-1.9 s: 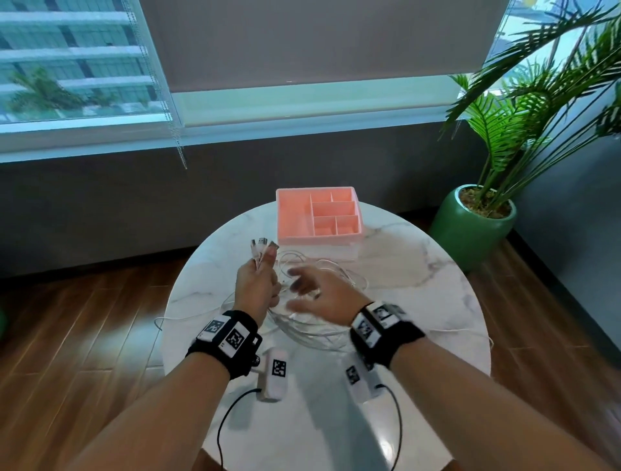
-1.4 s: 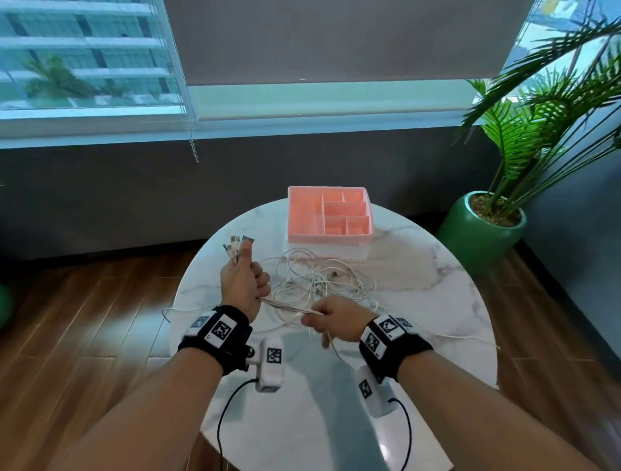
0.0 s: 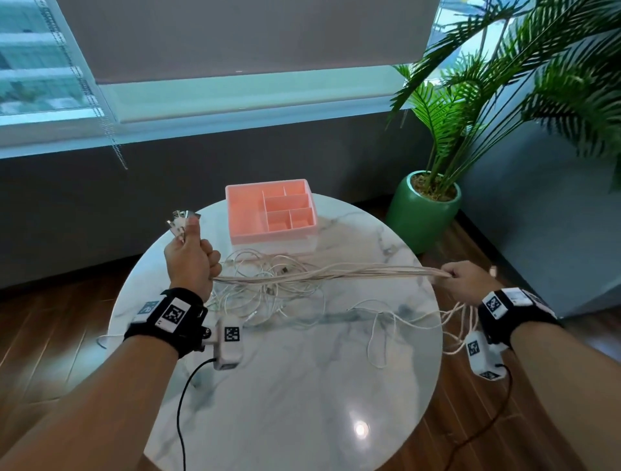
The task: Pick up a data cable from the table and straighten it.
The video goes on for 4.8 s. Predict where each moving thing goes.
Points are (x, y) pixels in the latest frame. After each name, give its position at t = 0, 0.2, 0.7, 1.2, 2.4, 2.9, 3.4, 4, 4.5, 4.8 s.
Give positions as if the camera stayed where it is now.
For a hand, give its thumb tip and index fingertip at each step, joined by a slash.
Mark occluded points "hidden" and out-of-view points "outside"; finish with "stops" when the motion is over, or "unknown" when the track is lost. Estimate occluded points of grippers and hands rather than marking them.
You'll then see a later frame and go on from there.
bundle of white data cables: (335, 272) (347, 256) (336, 277) (309, 297) (300, 303) (288, 321) (281, 325) (301, 305) (274, 312) (271, 325)
white data cable: hidden hidden hidden hidden hidden hidden (304, 277) (340, 238) (249, 283) (239, 288)
left hand: (191, 217)/(198, 232) (201, 216)/(205, 233) (167, 219)/(169, 240) (142, 232)/(150, 248) (214, 289)/(203, 300) (197, 283)/(192, 293) (214, 269)/(209, 283) (215, 240)/(206, 259) (227, 236)/(236, 260) (226, 258)/(222, 269)
right hand: (428, 279)/(446, 291) (470, 233)/(485, 249) (462, 272)/(475, 286) (407, 317)/(418, 310) (358, 260)/(379, 279) (334, 329)/(353, 320) (317, 273)/(321, 269) (343, 183)/(338, 193) (243, 260)/(241, 258) (235, 291)/(242, 293)

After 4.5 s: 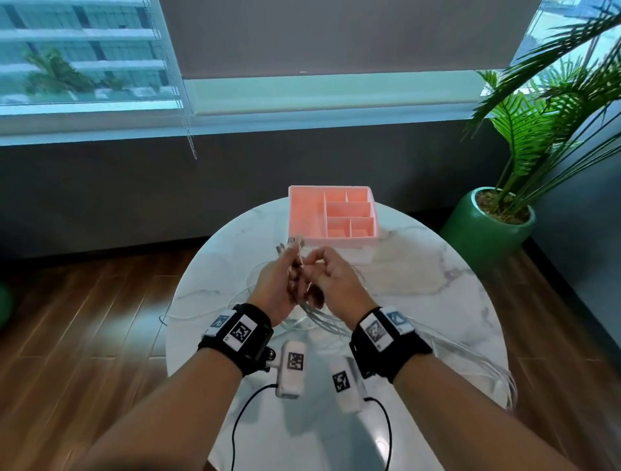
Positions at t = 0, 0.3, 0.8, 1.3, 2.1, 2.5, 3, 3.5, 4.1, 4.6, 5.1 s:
bundle of white data cables: (335, 326) (329, 338) (321, 329) (361, 347) (324, 344) (323, 351) (359, 354) (362, 354) (370, 349) (309, 308) (364, 310)
white data cable: (312, 291) (301, 295) (341, 306) (413, 261) (324, 286) (346, 283) (383, 232) (454, 259) (407, 321) hidden hidden
left hand: (296, 241)/(302, 266) (291, 263)/(287, 273) (266, 253)/(263, 266) (258, 249)/(252, 262) (297, 258)/(299, 266) (305, 287)/(294, 282) (294, 306)/(284, 302) (272, 287)/(271, 282) (268, 245)/(261, 263) (238, 223)/(237, 244) (236, 243)/(241, 255)
right hand: (309, 268)/(308, 266) (298, 298)/(304, 301) (362, 312)/(370, 326) (455, 246)/(456, 256) (313, 311)/(300, 264) (374, 257)/(378, 257) (429, 184)/(440, 176) (479, 190)/(476, 196) (470, 261)/(487, 257) (311, 322)/(337, 332) (445, 322)/(474, 342)

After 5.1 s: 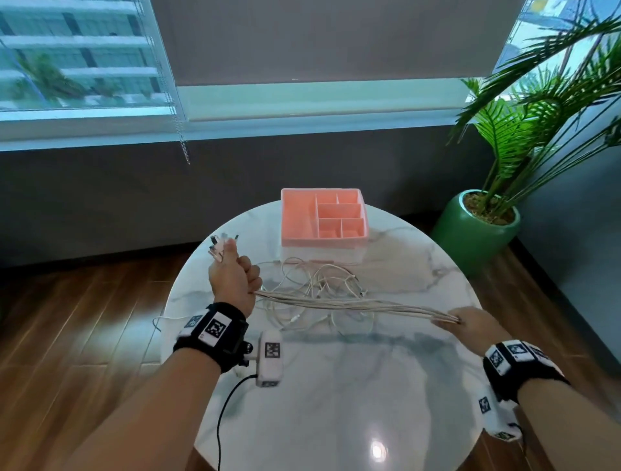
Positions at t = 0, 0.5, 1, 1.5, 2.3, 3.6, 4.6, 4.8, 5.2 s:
bundle of white data cables: (354, 305) (334, 327) (357, 343) (315, 341) (317, 363) (338, 342) (324, 325) (337, 322) (338, 320)
white data cable: hidden hidden hidden hidden (320, 305) (331, 243) (299, 267) (313, 274) (328, 276)
left hand: (230, 242)/(234, 254) (248, 247)/(252, 257) (274, 289)/(264, 295) (242, 291)/(237, 300) (255, 286)/(245, 302) (279, 249)/(273, 264) (288, 241)/(290, 253) (269, 233)/(270, 249) (272, 233)/(278, 252)
right hand: (431, 315)/(459, 334) (356, 337)/(361, 285) (278, 348)/(295, 356) (326, 346)/(347, 353) (318, 322)/(331, 321) (340, 205)/(336, 209) (303, 271)/(306, 280) (329, 284)/(333, 292) (339, 277)/(332, 283)

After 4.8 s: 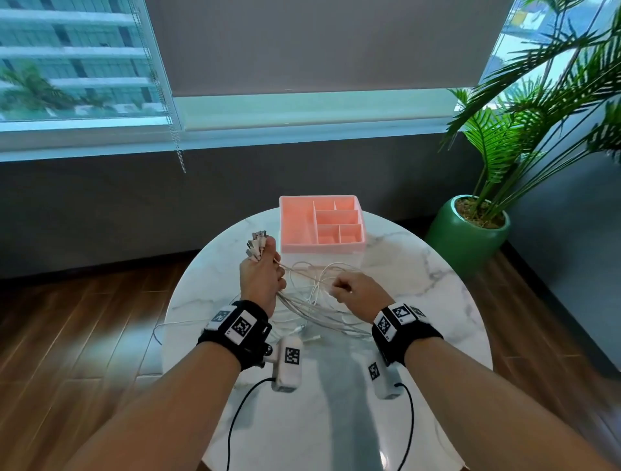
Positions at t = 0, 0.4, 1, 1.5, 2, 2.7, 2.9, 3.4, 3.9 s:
bundle of white data cables: (340, 325) (342, 324) (335, 331) (341, 333) (322, 334) (323, 347) (324, 356) (353, 357) (329, 337)
white data cable: (315, 279) (330, 281) (347, 278) (328, 229) (332, 277) (347, 296) (347, 310) (369, 231) (315, 307)
left hand: (272, 239)/(273, 255) (275, 240)/(281, 258) (269, 238)/(261, 261) (282, 235)/(272, 258) (308, 251)/(304, 259) (312, 286)/(294, 282) (317, 291)/(309, 284) (298, 301)/(287, 297) (299, 265)/(296, 270)
right hand: (330, 289)/(335, 297) (340, 281)/(334, 288) (364, 290)/(361, 297) (342, 187)/(337, 201) (314, 275)/(295, 244) (355, 314)/(358, 308) (368, 331)/(363, 333) (399, 171)/(400, 162) (316, 272)/(317, 241)

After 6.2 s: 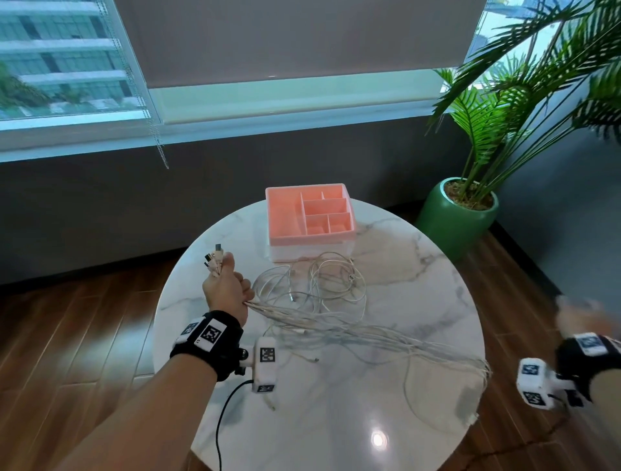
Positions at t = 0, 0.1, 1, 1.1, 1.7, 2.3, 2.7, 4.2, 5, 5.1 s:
bundle of white data cables: hidden hidden (346, 330) (349, 329) (327, 323) (322, 321) (376, 311) (307, 340) (266, 353) (269, 352)
white data cable: hidden hidden (369, 277) (372, 283) (331, 295) hidden hidden hidden hidden hidden

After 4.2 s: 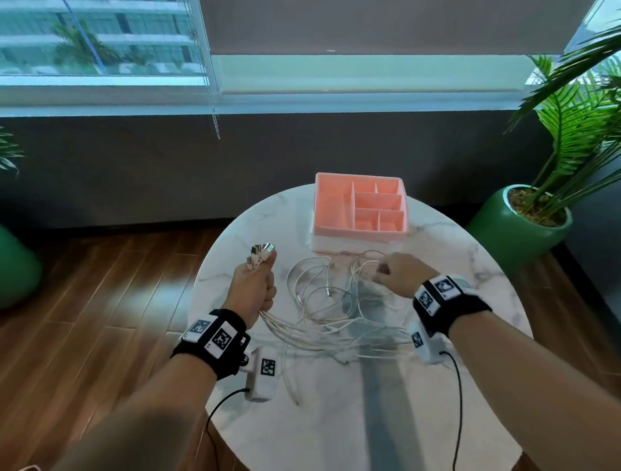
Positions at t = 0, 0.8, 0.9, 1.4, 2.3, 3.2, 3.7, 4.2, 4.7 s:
bundle of white data cables: (344, 346) (300, 351) (303, 350) (354, 362) (327, 360) (312, 319) (353, 267) (345, 301) (377, 266)
white data cable: (320, 286) (318, 289) (322, 290) (362, 203) (320, 311) hidden hidden hidden hidden
left hand: (274, 251)/(260, 270) (263, 260)/(248, 278) (264, 258)/(250, 278) (285, 248)/(270, 273) (316, 238)/(325, 267) (266, 223)/(262, 258) (242, 211)/(241, 248) (176, 176)/(191, 213) (309, 224)/(301, 246)
right hand: (372, 279)/(387, 287) (338, 305)/(345, 300) (346, 308)/(351, 305) (397, 160)/(385, 166) (321, 257)/(330, 239) (309, 332)/(326, 343) (387, 262)/(393, 270) (429, 352)/(447, 370) (423, 265)/(438, 287)

